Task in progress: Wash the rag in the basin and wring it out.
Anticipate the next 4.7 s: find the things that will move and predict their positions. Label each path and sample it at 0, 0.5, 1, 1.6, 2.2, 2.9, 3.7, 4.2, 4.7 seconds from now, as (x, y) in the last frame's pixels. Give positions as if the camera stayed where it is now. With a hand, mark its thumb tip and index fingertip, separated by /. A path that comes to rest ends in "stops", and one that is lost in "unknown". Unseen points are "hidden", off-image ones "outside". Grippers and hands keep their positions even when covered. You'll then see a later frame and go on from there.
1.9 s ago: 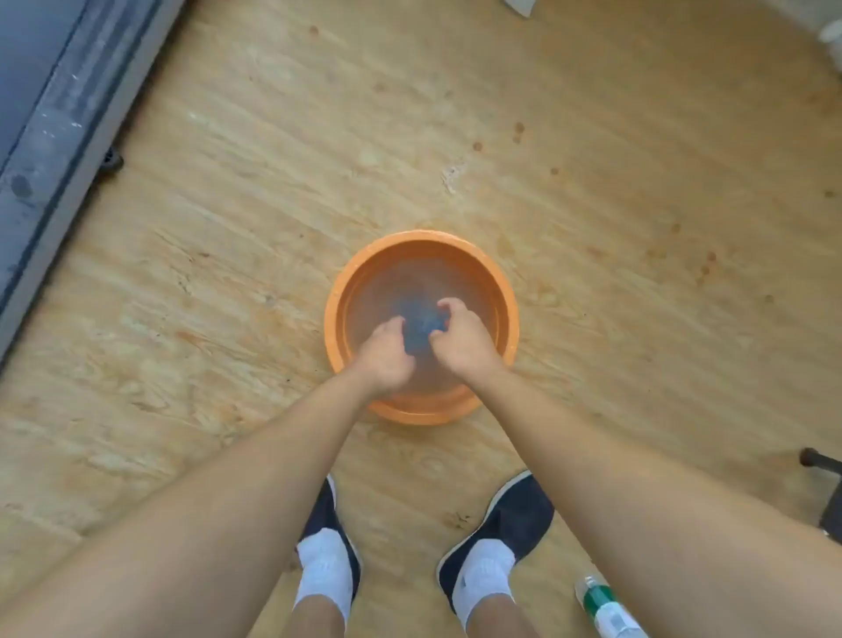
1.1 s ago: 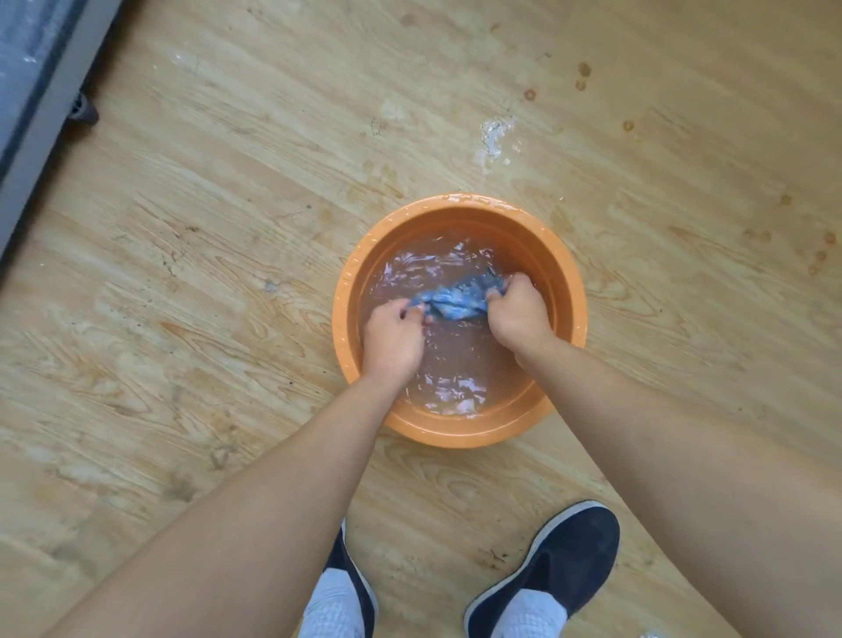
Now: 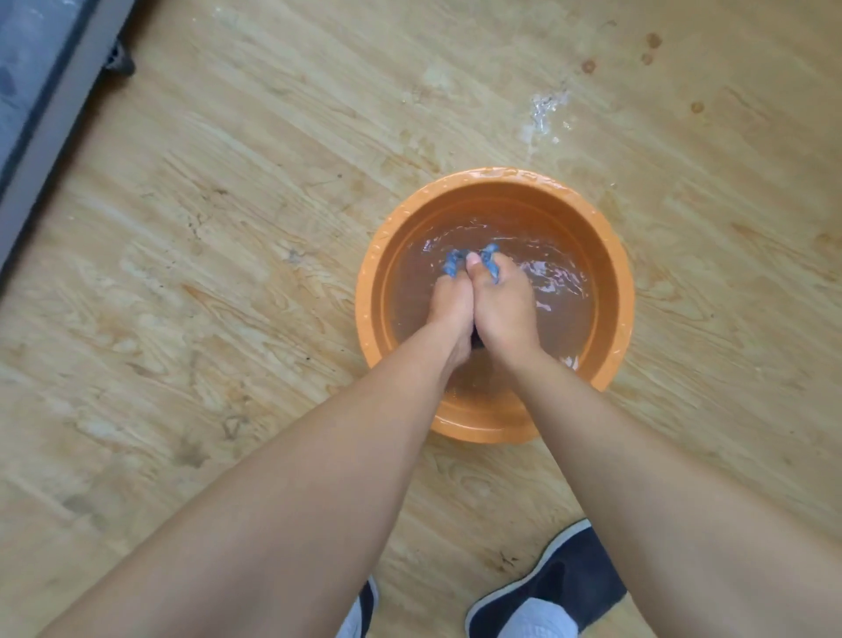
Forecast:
blue striped rag: (471, 263) (480, 289) (476, 283) (476, 312) (484, 275) (479, 308) (478, 301) (482, 275) (478, 315)
left hand: (471, 268)/(482, 277) (480, 263)/(446, 270) (442, 271)/(432, 272) (436, 255)/(419, 253) (477, 276)/(479, 273) (450, 287)/(435, 289) (454, 280)/(439, 303) (456, 265)/(484, 288) (457, 299)/(451, 316)
right hand: (474, 255)/(471, 280) (529, 271)/(530, 275) (494, 297)/(529, 291) (456, 305)/(483, 325) (471, 259)/(469, 282) (510, 283)/(509, 301) (518, 280)/(508, 289) (463, 267)/(467, 287) (524, 292)/(518, 295)

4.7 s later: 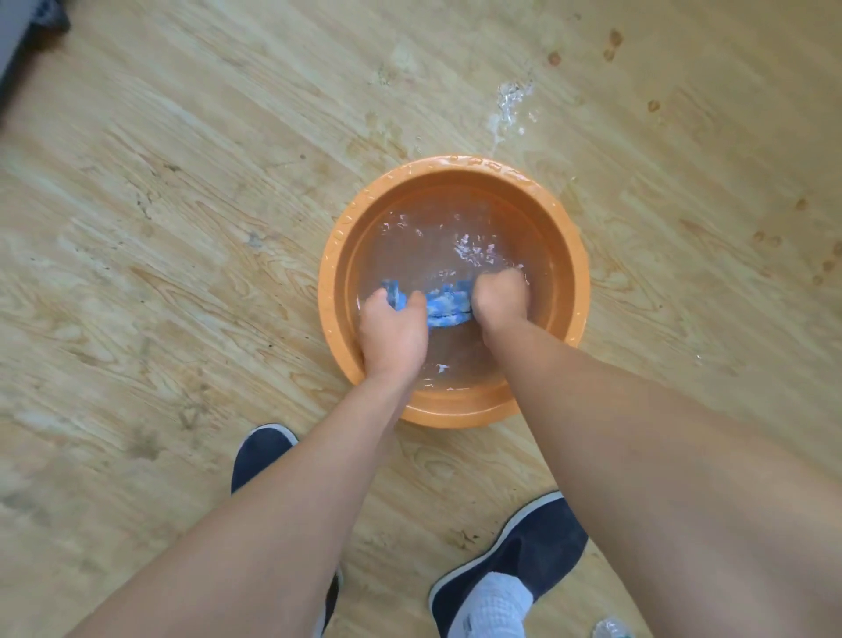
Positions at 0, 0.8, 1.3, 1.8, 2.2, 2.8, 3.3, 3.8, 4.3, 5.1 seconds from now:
blue striped rag: (442, 303) (455, 293) (488, 302) (473, 332) (524, 346) (518, 311) (512, 276) (442, 235) (537, 321) hidden
left hand: (421, 287)/(415, 303) (436, 253)/(439, 306) (475, 331)/(476, 290) (449, 344)/(469, 312) (430, 422)/(527, 366) (339, 350)/(389, 294) (547, 241)/(556, 207) (549, 178)/(483, 271) (470, 133)/(538, 205) (557, 241)/(505, 307)
right hand: (487, 281)/(482, 283) (471, 276)/(458, 267) (493, 287)/(452, 264) (464, 328)/(430, 290) (517, 261)/(502, 307) (552, 184)/(544, 260) (625, 174)/(434, 246) (776, 181)/(594, 265) (536, 368)/(484, 325) (630, 354)/(558, 335)

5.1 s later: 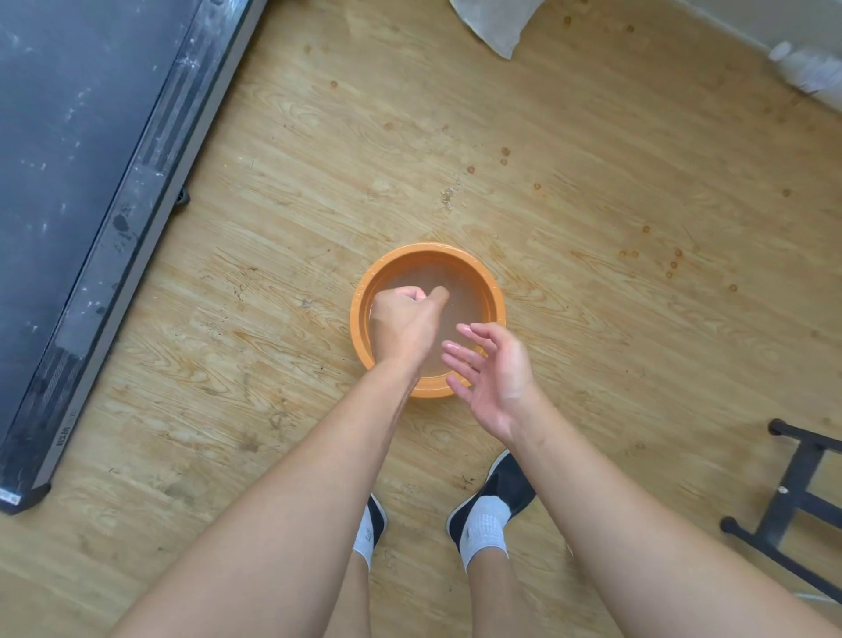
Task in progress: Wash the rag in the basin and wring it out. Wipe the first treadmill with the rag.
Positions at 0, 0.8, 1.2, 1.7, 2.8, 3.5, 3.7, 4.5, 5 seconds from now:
blue striped rag: hidden (436, 326) (455, 322) hidden hidden hidden hidden hidden hidden
left hand: (441, 295)/(418, 321) (440, 318)/(439, 310) (434, 393)/(413, 284) unknown
right hand: (469, 330)/(453, 329) (474, 314)/(464, 303) (498, 359)/(521, 297) unknown

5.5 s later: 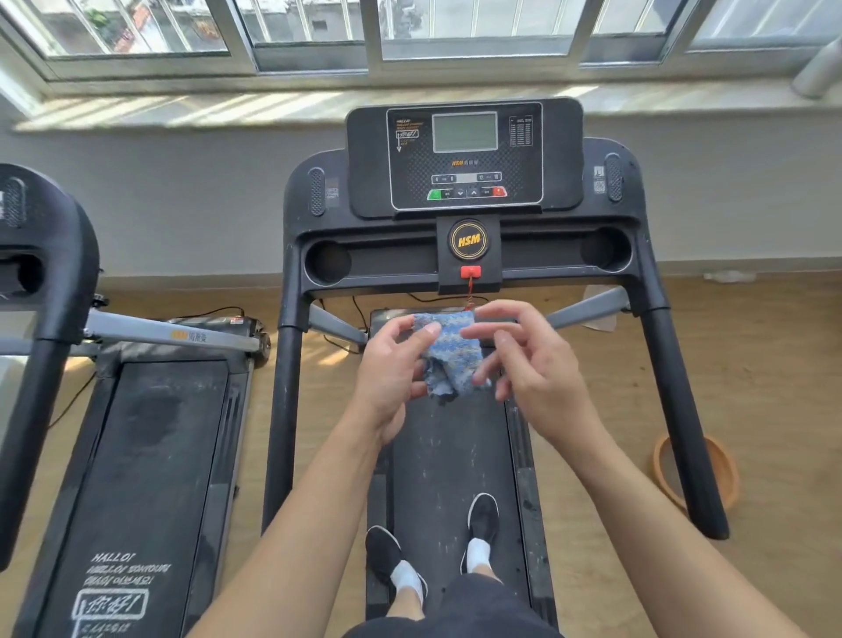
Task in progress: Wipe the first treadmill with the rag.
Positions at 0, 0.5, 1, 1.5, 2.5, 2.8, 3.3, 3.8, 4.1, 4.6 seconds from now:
blue striped rag: (449, 353) (437, 402) (437, 430) (409, 387) (402, 374) (397, 400) (400, 380) (400, 357) (402, 397) (401, 356)
left hand: (435, 330)/(434, 323) (435, 408)/(420, 395) (421, 448)/(422, 442) (389, 414)/(381, 401) (387, 398)/(377, 385) stops
right hand: (502, 330)/(487, 312) (446, 397)/(446, 395) (439, 427)/(439, 423) (416, 387)/(415, 382) (403, 381)/(401, 364) (394, 409)/(398, 388) (397, 393)/(402, 376) (390, 375)/(396, 357) (401, 424)/(401, 403) (392, 372)/(395, 355)

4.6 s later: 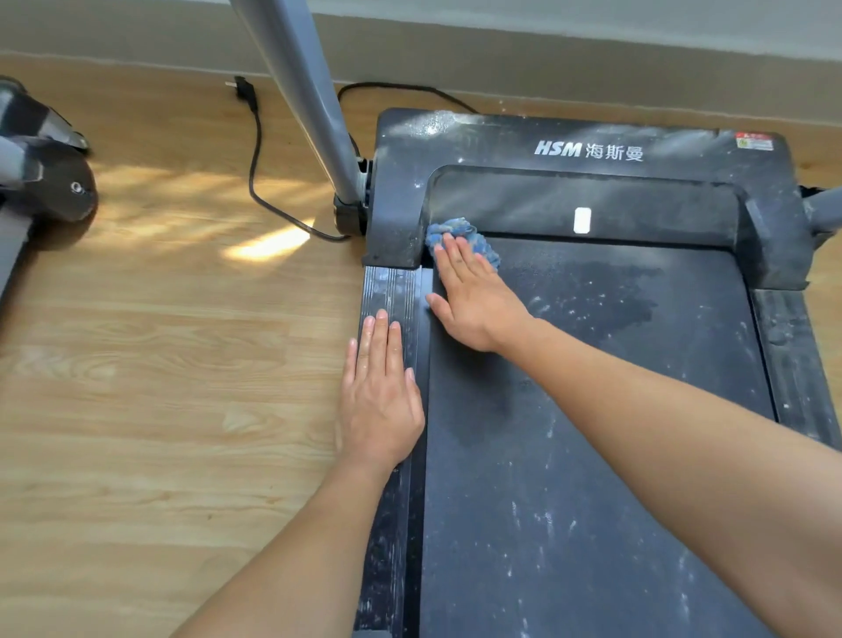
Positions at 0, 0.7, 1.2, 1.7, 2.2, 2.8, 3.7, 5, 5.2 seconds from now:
blue striped rag: (460, 247) (460, 414) (501, 270) (527, 277) (586, 405) (547, 394) (559, 267) (606, 279) (604, 419)
left hand: (403, 369)/(385, 324) (397, 372)/(385, 329) (401, 373)/(390, 328) (424, 383)/(431, 337) (431, 384)/(431, 339) (439, 380)/(431, 336) stops
right hand: (431, 291)/(442, 245) (455, 486)/(449, 412) (456, 325)/(489, 265) (467, 315)/(518, 266) (600, 502)/(575, 399) (535, 497)/(535, 395) (523, 332)/(547, 261) (562, 340)/(588, 272) (584, 531)/(587, 416)

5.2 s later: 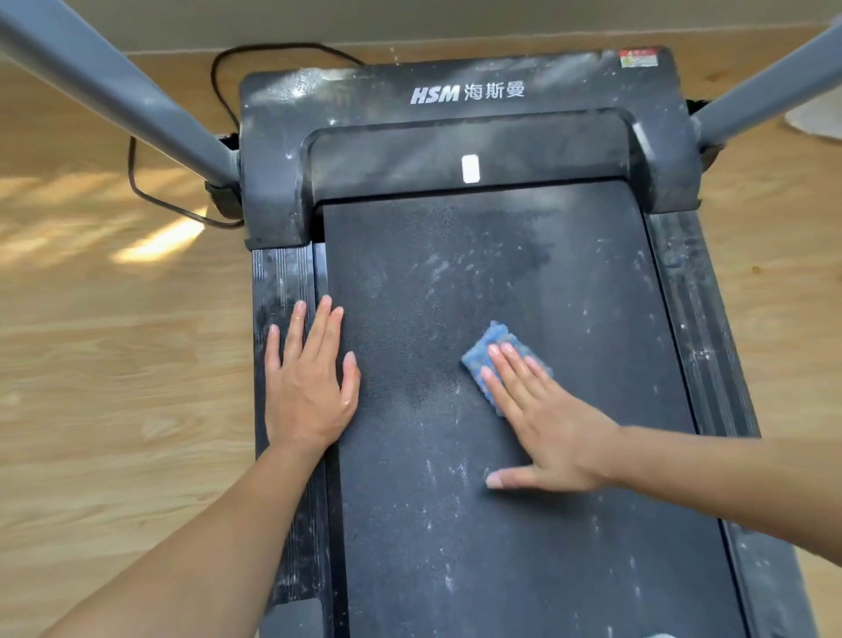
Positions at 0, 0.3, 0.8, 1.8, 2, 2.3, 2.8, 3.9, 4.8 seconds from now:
blue striped rag: (504, 366) (491, 286) (543, 224) (572, 278) (592, 366) (587, 219) (622, 354) (638, 305) (396, 218)
left hand: (344, 351)/(329, 306) (344, 350)/(330, 307) (345, 351)/(331, 306) (349, 354)/(346, 308) stops
right hand: (487, 474)/(492, 365) (484, 368)/(484, 284) (496, 284)/(533, 216) (536, 355)/(563, 271) (566, 455)/(585, 363) (527, 276)/(570, 211) (596, 428)/(618, 348) (591, 369)/(624, 295) (344, 266)/(383, 211)

